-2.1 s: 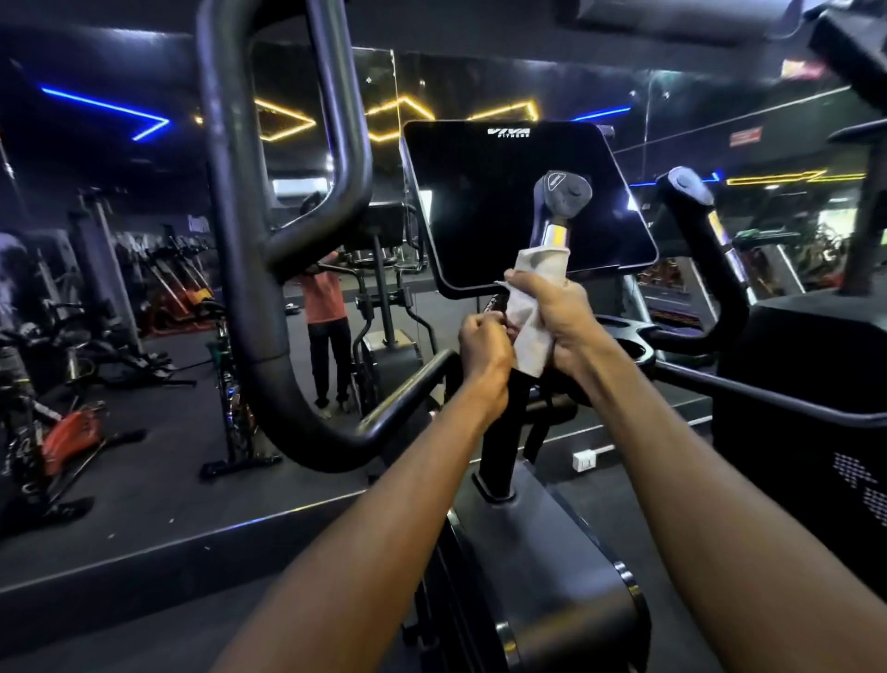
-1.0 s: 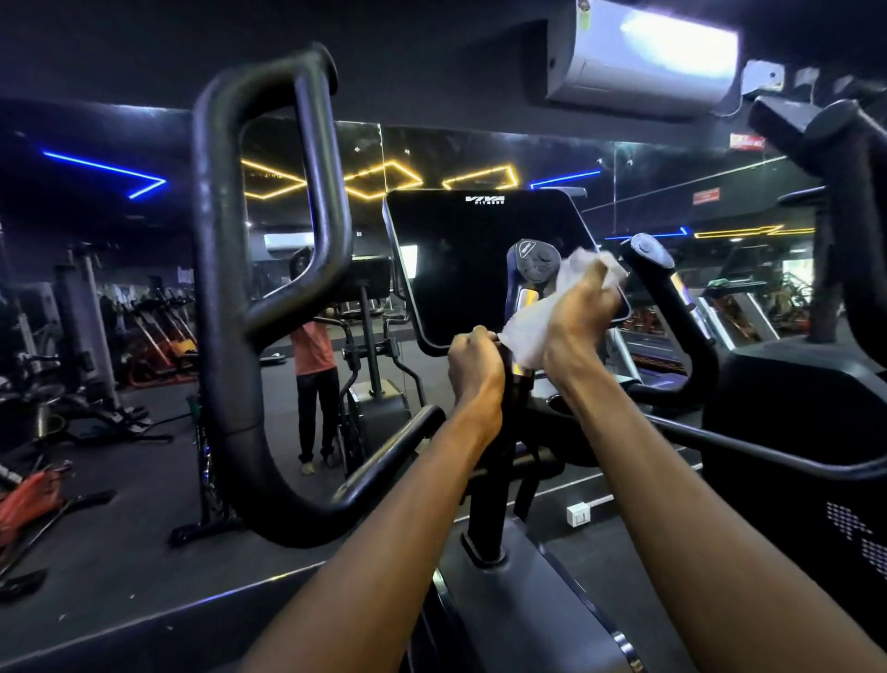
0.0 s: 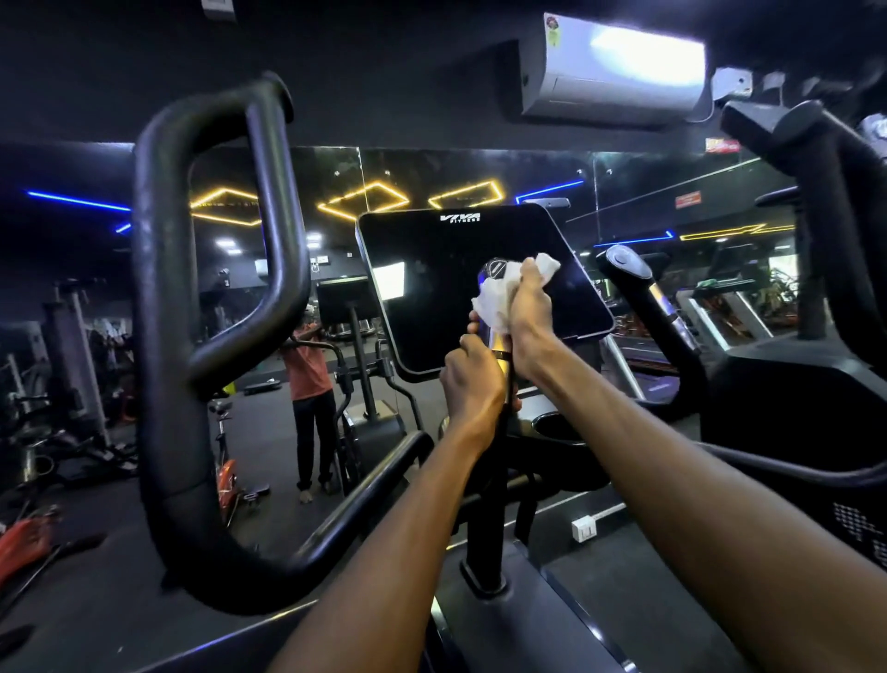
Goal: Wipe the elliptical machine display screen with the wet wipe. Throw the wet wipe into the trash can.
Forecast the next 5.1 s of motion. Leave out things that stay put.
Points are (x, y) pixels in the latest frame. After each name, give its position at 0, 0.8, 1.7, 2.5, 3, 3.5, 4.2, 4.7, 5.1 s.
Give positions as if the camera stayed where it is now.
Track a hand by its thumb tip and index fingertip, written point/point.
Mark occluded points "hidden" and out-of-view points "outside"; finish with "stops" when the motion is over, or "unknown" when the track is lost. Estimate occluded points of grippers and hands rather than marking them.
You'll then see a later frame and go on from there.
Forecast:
white wet wipe: (504, 294) (512, 302) (487, 368) (473, 453) (466, 490) (517, 425) (470, 484) (482, 479) (416, 621)
left hand: (463, 341)/(503, 361) (461, 344)/(489, 361) (423, 354)/(443, 378) (515, 319)/(497, 329) (511, 321)/(504, 330) (508, 324)/(499, 336) (500, 331)/(497, 344) (458, 442)/(467, 473) (408, 585)/(416, 603)
right hand: (517, 264)/(479, 293) (534, 256)/(473, 287) (460, 341)/(469, 347) (458, 437)/(461, 443) (457, 494)/(463, 452) (508, 417)/(480, 412) (515, 396)/(480, 406) (441, 526)/(493, 454) (395, 662)/(408, 583)

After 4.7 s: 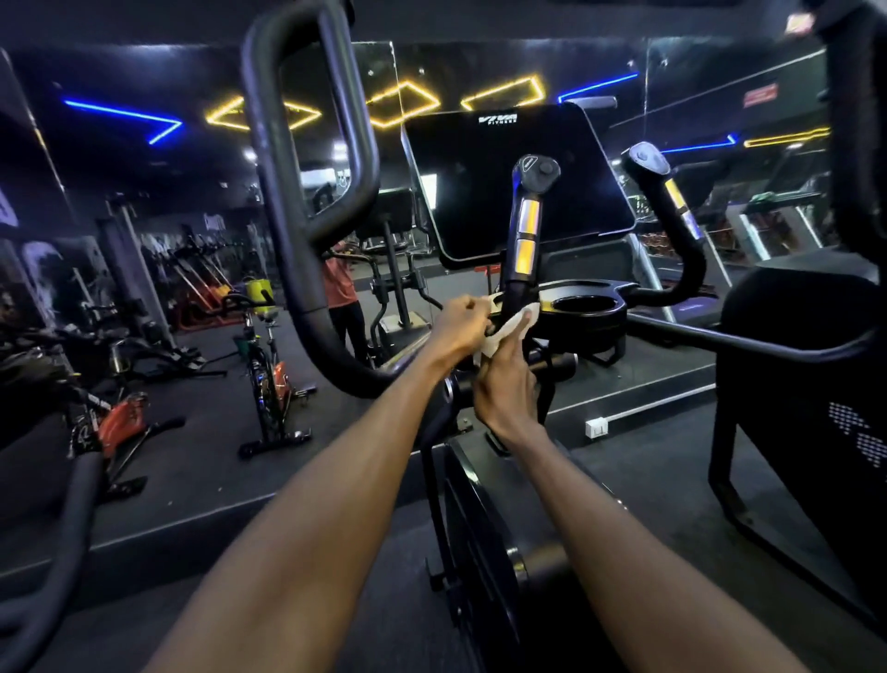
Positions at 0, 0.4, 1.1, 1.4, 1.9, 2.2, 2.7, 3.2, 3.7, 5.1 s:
white wet wipe: (507, 330) (461, 401) (120, 633) outside hidden hidden hidden hidden hidden hidden
left hand: (490, 305)/(496, 327) (456, 382)/(461, 390) (96, 582)/(93, 591) unknown
right hand: (476, 360)/(517, 313) (449, 416)/(456, 383) (126, 614)/(103, 625) unknown

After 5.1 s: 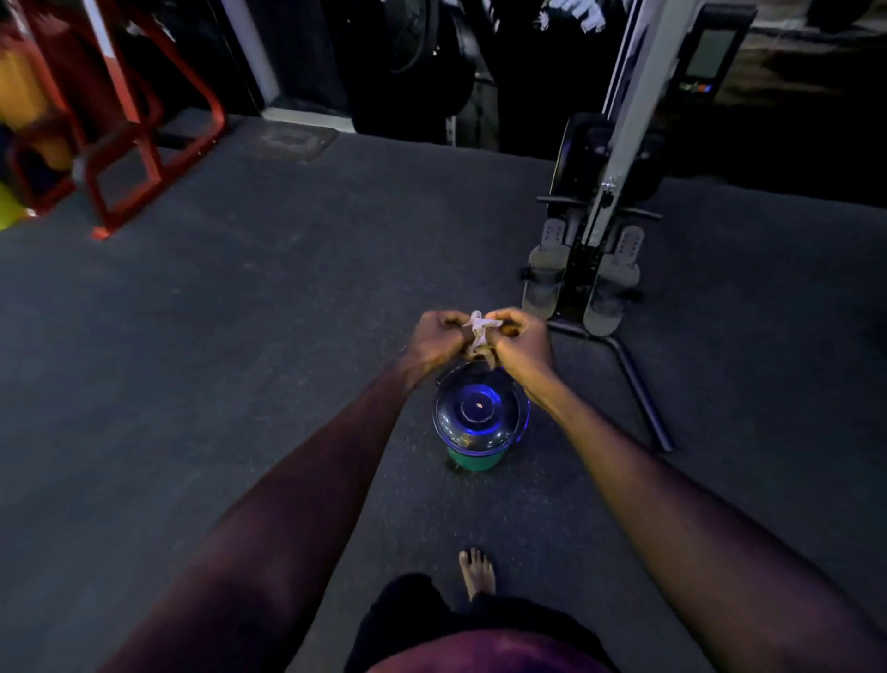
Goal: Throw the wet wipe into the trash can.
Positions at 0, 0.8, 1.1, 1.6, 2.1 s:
white wet wipe: (481, 330) (476, 286) (477, 286) (471, 299) (454, 367)
left hand: (483, 335)/(482, 336) (472, 284)/(478, 278) (475, 283)/(480, 280) (466, 295)/(476, 292) (449, 366)/(450, 361)
right hand: (491, 336)/(486, 324) (476, 294)/(481, 281) (478, 293)/(483, 284) (474, 303)/(473, 293) (453, 371)/(460, 364)

